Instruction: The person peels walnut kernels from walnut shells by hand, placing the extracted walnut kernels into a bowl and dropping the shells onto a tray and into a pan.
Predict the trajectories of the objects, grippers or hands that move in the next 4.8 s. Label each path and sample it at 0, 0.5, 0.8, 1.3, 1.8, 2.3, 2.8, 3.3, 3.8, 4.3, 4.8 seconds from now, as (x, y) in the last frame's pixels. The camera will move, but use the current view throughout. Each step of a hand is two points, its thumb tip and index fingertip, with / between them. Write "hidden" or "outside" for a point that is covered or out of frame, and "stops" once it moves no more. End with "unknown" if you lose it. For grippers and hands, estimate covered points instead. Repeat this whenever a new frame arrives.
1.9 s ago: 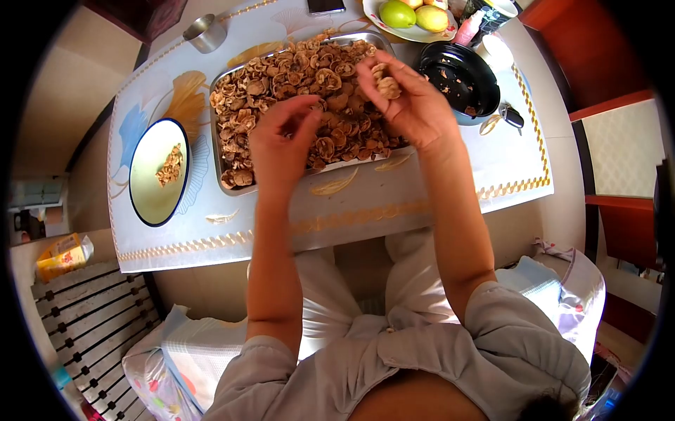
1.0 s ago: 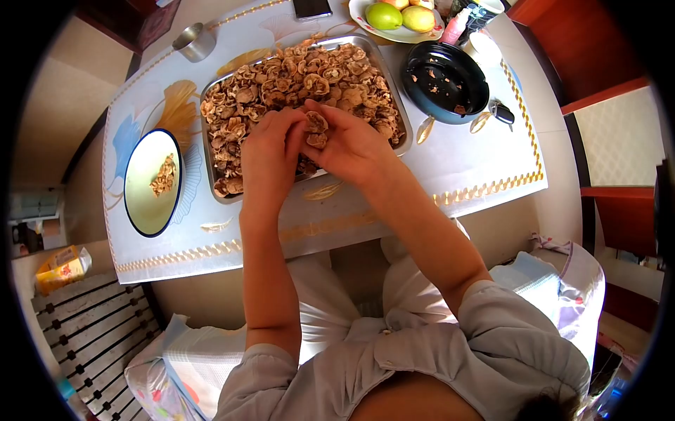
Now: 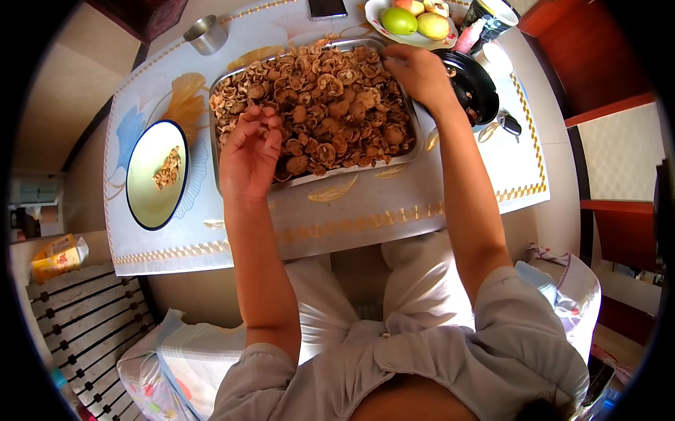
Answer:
walnut shell half: (407, 79) (428, 72) (439, 68) stops
left hand: (253, 122)/(255, 109) (221, 125)/(225, 113) (220, 125)/(224, 114) (234, 141)/(226, 116) (239, 126)/(240, 112) (219, 125)/(220, 115) (213, 127)/(214, 118) stops
right hand: (389, 64)/(388, 52) (404, 57)/(406, 49) (434, 68)/(437, 55) (296, 122)/(296, 102) (301, 118)/(297, 105) (296, 155)/(277, 127) (296, 143)/(273, 131) (355, 64)/(333, 62) (389, 61)/(380, 50) (364, 66)/(354, 56) (381, 43)/(371, 38)

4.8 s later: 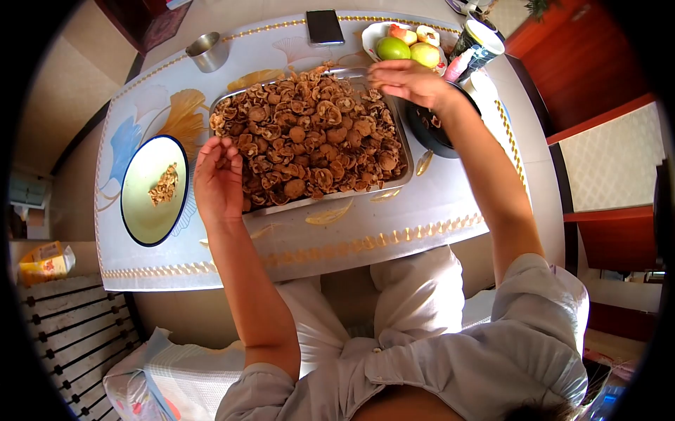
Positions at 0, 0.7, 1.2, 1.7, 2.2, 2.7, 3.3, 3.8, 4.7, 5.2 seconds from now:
cracked walnut: hidden hidden (328, 77) (318, 74) (301, 137) (300, 137) (309, 128) (314, 129) (306, 124) (301, 129)
left hand: (215, 149)/(215, 139) (212, 150)/(213, 140) (219, 145)/(220, 137) (240, 141)/(243, 129) (299, 135)/(301, 131) (280, 129)/(294, 151) (309, 137)/(309, 126) (299, 134)/(305, 124) (288, 131)/(280, 117) (303, 134)/(300, 123)
right hand: (379, 74)/(369, 68) (337, 88)/(320, 72) (330, 92)/(322, 81) (322, 85)/(317, 71) (312, 150)/(307, 125) (313, 133)/(303, 126) (317, 126)/(310, 118) (329, 120)/(316, 114) (315, 131)/(312, 113) (316, 139)/(310, 120)

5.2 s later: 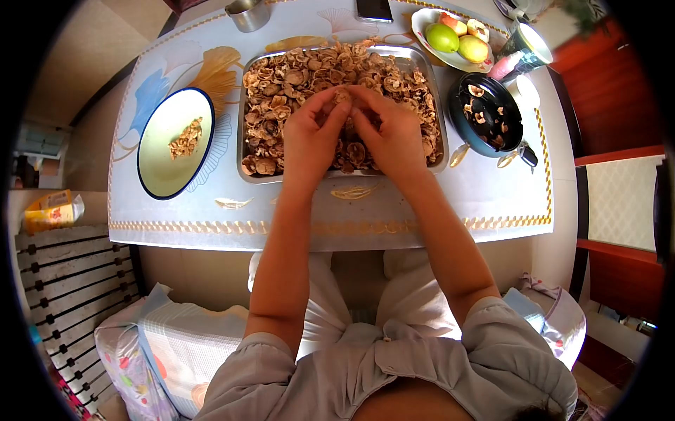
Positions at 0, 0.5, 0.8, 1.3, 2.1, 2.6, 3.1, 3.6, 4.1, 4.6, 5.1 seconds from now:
cracked walnut: (343, 97) (351, 103) (353, 107) (345, 100) (335, 100) (318, 92) (344, 100) (366, 108) (361, 107) (359, 108) (355, 104)
walnut shell fragment: hidden hidden hidden (375, 95) (448, 82) (484, 79) (484, 77) (490, 97) stops
left hand: (344, 102)/(342, 92) (348, 108)/(350, 98) (347, 107)/(349, 103) (334, 104)/(344, 86) (323, 99)/(337, 91) (303, 95)/(326, 81) (327, 100)/(348, 93) (354, 106)/(359, 106) (353, 106)/(357, 107) (349, 108)/(357, 108) (347, 113)/(350, 98)
right hand: (357, 110)/(353, 89) (361, 114)/(359, 94) (360, 114)/(358, 95) (382, 96)/(366, 86) (391, 82)/(365, 79) (490, 71)/(470, 62) (474, 76)/(479, 65) (371, 120)/(372, 98) (368, 119)/(371, 104) (369, 117)/(369, 106) (369, 112)/(369, 112)

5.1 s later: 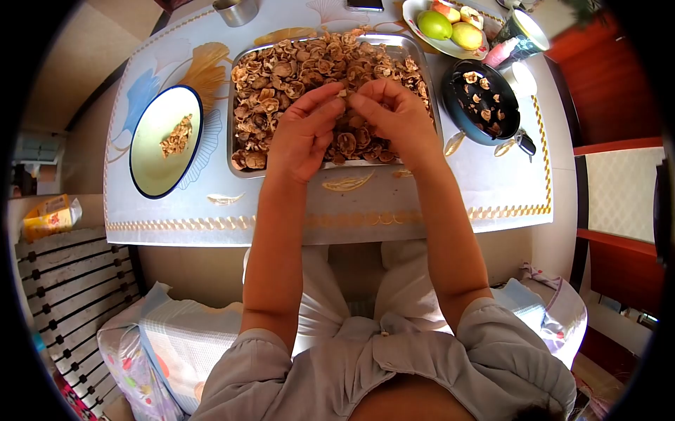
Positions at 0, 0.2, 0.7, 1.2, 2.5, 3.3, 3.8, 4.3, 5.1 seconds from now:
cracked walnut: (343, 94) (343, 95) (327, 92) (341, 115) hidden hidden hidden hidden hidden
small cracked walnut piece: hidden hidden hidden hidden (363, 94) (355, 93) (350, 92) (349, 93) (376, 92)
left hand: (335, 103)/(338, 87) (341, 107)/(341, 87) (313, 92)/(335, 86) (315, 99)/(344, 90) (137, 138)/(138, 127) (335, 108)/(331, 92) (348, 104)/(351, 85) (343, 96)/(353, 96) (344, 96)/(347, 80)
right hand: (357, 100)/(357, 101) (353, 101)/(356, 99) (472, 89)/(475, 84) (381, 78)/(351, 69) (373, 101)/(369, 86) (351, 108)/(349, 95) (362, 92)/(356, 85) (359, 95)/(360, 85) (389, 76)/(375, 84)

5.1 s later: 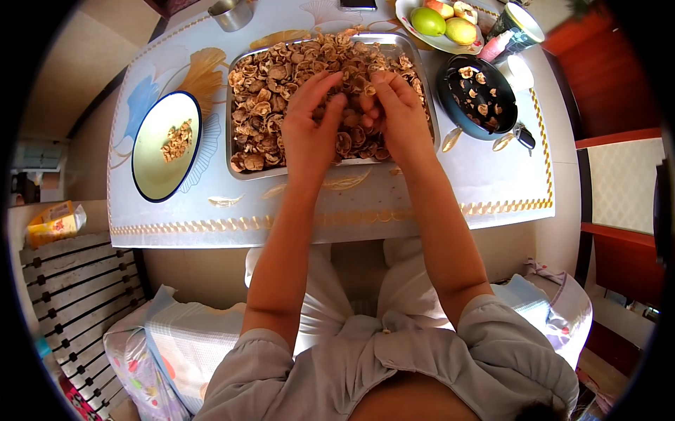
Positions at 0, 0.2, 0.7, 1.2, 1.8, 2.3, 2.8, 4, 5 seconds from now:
small cracked walnut piece: (368, 91) (363, 98) (348, 92) (348, 96) hidden hidden hidden hidden hidden
walnut kernel: hidden hidden hidden (364, 83) (174, 113) hidden hidden hidden hidden
cracked walnut half: hidden hidden hidden hidden hidden hidden (265, 106) (342, 99) (348, 93)
left hand: (337, 96)/(339, 80) (354, 108)/(356, 88) (341, 102)/(341, 87) (335, 100)/(336, 85) (291, 91)/(312, 80) (303, 88)/(330, 81) (266, 110)/(255, 98) (332, 101)/(343, 86) (349, 104)/(345, 81)
right hand: (380, 74)/(367, 83) (367, 81)/(355, 86) (357, 88)/(349, 97) (375, 81)/(365, 81) (188, 99)/(186, 84) (352, 97)/(344, 84) (446, 72)/(456, 56) (353, 105)/(353, 102) (360, 90)/(353, 84)

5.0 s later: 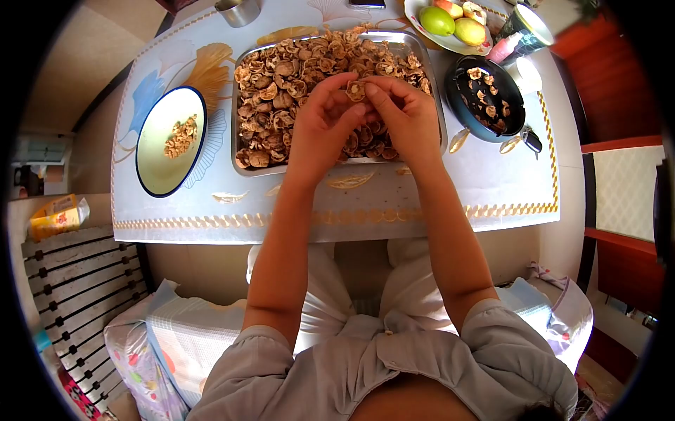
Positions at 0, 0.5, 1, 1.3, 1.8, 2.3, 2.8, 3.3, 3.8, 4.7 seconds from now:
cracked walnut half: (355, 92) (357, 103) (356, 106) (357, 106) (356, 102) (370, 91) (439, 65) (487, 79) hidden hidden
left hand: (357, 102)/(353, 79) (352, 115)/(361, 88) (352, 118)/(357, 89) (353, 118)/(355, 91) (353, 116)/(350, 89) (345, 104)/(345, 78) (321, 94)/(323, 70) (279, 87)/(286, 74) (296, 91)/(303, 77) (303, 101)/(305, 86)
right hand: (368, 89)/(361, 82) (361, 102)/(356, 91) (359, 106)/(351, 97) (361, 107)/(350, 99) (366, 103)/(355, 85) (385, 84)/(365, 79) (448, 68)/(444, 79) (494, 82)/(496, 85) (205, 64)/(210, 60) (271, 87)/(269, 76)

